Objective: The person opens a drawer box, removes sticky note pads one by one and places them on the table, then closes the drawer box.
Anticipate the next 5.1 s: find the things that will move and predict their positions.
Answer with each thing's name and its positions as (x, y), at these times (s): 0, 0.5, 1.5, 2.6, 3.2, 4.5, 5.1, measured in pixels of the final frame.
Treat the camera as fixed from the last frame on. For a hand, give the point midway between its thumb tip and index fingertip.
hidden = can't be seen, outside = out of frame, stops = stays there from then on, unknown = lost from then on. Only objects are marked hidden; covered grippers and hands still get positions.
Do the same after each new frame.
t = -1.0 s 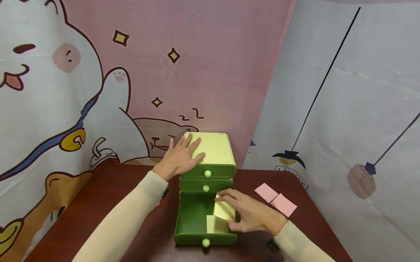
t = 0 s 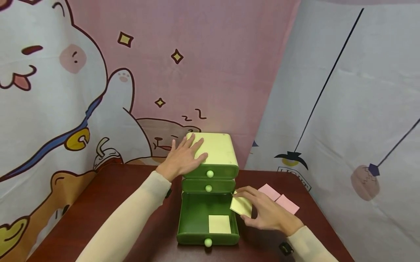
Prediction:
yellow sticky note pad: (241, 205) (248, 202) (254, 201) (254, 202) (255, 202) hidden hidden
right hand: (243, 207) (250, 202) (257, 202) (256, 203) (254, 201) (237, 208) (228, 218)

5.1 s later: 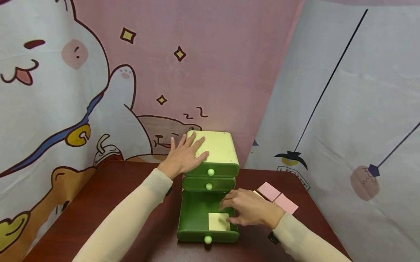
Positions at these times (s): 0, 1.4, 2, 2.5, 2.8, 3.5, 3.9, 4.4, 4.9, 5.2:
yellow sticky note pad: (219, 222) (208, 221) (205, 218) (204, 220) (204, 218) (207, 211) (209, 209) (214, 208) (219, 208) (221, 208)
right hand: (228, 216) (206, 225) (207, 227) (206, 227) (206, 227) (206, 216) (210, 214) (213, 213) (218, 213) (221, 213)

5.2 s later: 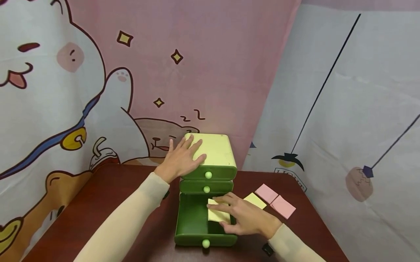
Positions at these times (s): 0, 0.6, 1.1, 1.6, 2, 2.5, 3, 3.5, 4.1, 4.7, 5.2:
yellow sticky note pad: (219, 211) (222, 211) (227, 210) (231, 209) (235, 209) (240, 209) (246, 209) (254, 211) (266, 211) (271, 216) (272, 218)
right hand: (219, 216) (223, 215) (229, 214) (233, 213) (237, 213) (240, 213) (246, 212) (255, 213) (267, 212) (272, 218) (274, 221)

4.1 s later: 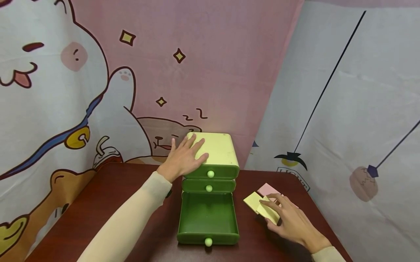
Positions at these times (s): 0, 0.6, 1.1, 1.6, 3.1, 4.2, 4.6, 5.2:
yellow sticky note pad: (268, 210) (273, 215) (275, 217) stops
right hand: (269, 211) (275, 217) (277, 221) (275, 222) (260, 214) (224, 228) (215, 238) (209, 246)

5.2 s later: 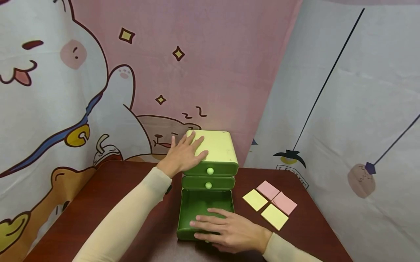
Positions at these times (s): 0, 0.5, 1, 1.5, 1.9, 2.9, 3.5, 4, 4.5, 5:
green drawer with round knob: (207, 215) (208, 214) (207, 212) (208, 208) (207, 204) (207, 197) stops
right hand: (208, 242) (208, 238) (209, 235) (209, 230) (210, 225) (209, 207) (208, 200) (208, 202) (211, 207) (214, 211)

